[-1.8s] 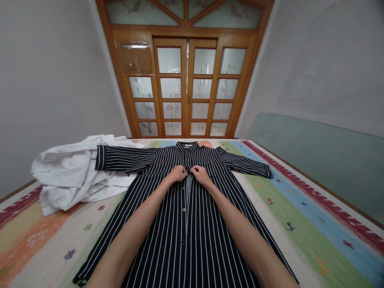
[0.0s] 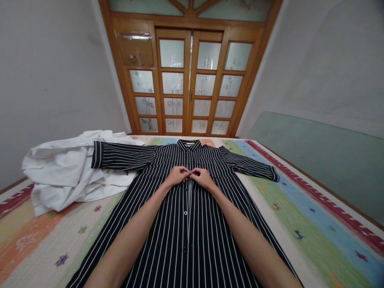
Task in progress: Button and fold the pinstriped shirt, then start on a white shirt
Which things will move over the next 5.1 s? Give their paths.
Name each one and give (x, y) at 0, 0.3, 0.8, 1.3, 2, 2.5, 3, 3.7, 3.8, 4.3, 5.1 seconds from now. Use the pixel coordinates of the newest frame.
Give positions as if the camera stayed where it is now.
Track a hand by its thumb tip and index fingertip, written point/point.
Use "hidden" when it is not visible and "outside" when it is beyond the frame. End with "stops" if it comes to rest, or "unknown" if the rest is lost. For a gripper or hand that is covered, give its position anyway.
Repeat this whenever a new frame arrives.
black pinstriped shirt: (188, 190) (189, 191) (189, 191) (188, 192) (189, 191) (189, 191) (189, 192) (188, 193) (189, 194) (189, 198) (189, 199)
left hand: (189, 174)/(190, 175) (188, 174)/(190, 175) (187, 174)/(190, 175) (188, 174)/(190, 175) (189, 174)/(190, 175) (187, 175)/(190, 174) (185, 175)/(188, 176) (185, 180)/(189, 178) (186, 184)/(189, 180) (187, 191)/(186, 191) (187, 188)/(188, 190)
right hand: (191, 176)/(189, 176) (189, 177)/(189, 177) (189, 176)/(189, 176) (189, 175)/(190, 175) (191, 175)/(191, 176) (192, 174)/(190, 177) (192, 176)/(189, 175) (193, 174)/(190, 175) (193, 174)/(190, 173) (191, 190)/(196, 193) (194, 182)/(195, 187)

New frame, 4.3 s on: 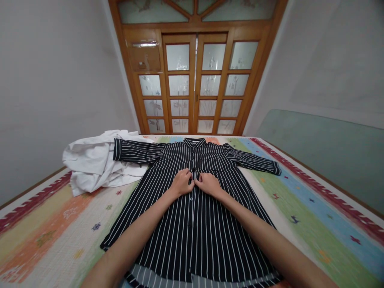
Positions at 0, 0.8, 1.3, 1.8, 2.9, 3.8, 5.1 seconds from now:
black pinstriped shirt: (194, 187) (194, 188) (193, 188) (193, 186) (195, 179) stops

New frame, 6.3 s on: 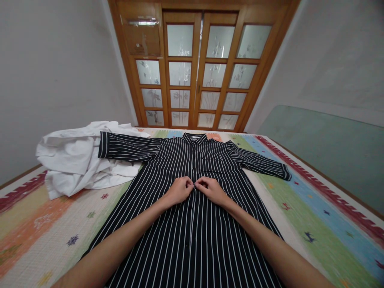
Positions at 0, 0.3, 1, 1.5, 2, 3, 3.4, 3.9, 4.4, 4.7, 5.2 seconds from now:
left hand: (193, 185)/(194, 188) (193, 183)/(194, 186) (196, 185)/(193, 188) (193, 186)/(193, 188) (193, 187)/(192, 188) (195, 187)/(192, 186) (194, 186)/(187, 183) (194, 186)/(189, 184) (194, 184)/(192, 184) (193, 185)/(189, 182) (192, 185)/(185, 180)

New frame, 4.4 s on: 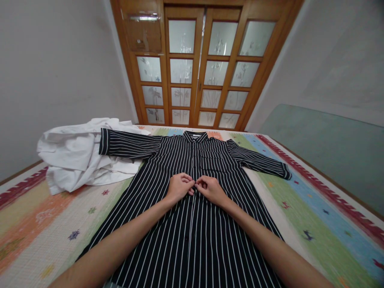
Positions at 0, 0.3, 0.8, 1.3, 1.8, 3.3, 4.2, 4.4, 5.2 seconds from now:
black pinstriped shirt: (195, 179) (194, 180) (194, 179) (193, 183) (194, 189) (193, 189) (193, 185) stops
left hand: (194, 182)/(192, 182) (193, 182)/(189, 180) (192, 183)/(186, 178) (190, 202)/(189, 203) (182, 275)/(177, 261) (192, 257)/(180, 259) (187, 212)/(182, 215) (188, 206)/(187, 207) (187, 209)/(187, 211)
right hand: (196, 185)/(196, 187) (196, 185)/(196, 187) (196, 185)/(194, 184) (200, 190)/(197, 191) outside/(200, 279) (194, 216)/(203, 226) (193, 205)/(197, 208) stops

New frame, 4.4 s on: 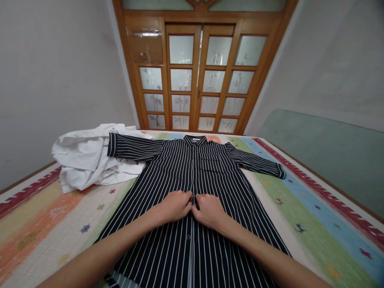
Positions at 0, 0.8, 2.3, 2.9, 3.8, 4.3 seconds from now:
left hand: (189, 202)/(188, 203) (188, 205)/(188, 207) (194, 201)/(192, 202) (193, 202)/(195, 189) (192, 201)/(194, 200) (193, 200)/(194, 201)

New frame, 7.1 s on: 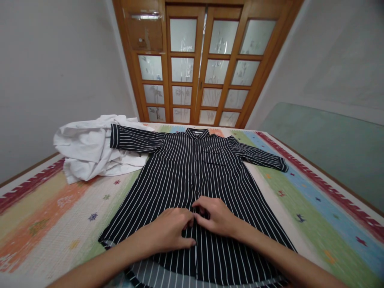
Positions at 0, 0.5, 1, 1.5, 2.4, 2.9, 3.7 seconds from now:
left hand: (194, 241)/(190, 230) (191, 227)/(192, 227) (193, 226)/(194, 227) (193, 227)/(194, 227) (196, 224)/(197, 228) (195, 227)/(196, 223) (200, 226)/(194, 220)
right hand: (198, 214)/(194, 211) (201, 225)/(203, 226) (206, 226)/(201, 221) (207, 227)/(204, 227) (202, 224)/(201, 228) (200, 229)/(200, 228) (201, 231)/(198, 229)

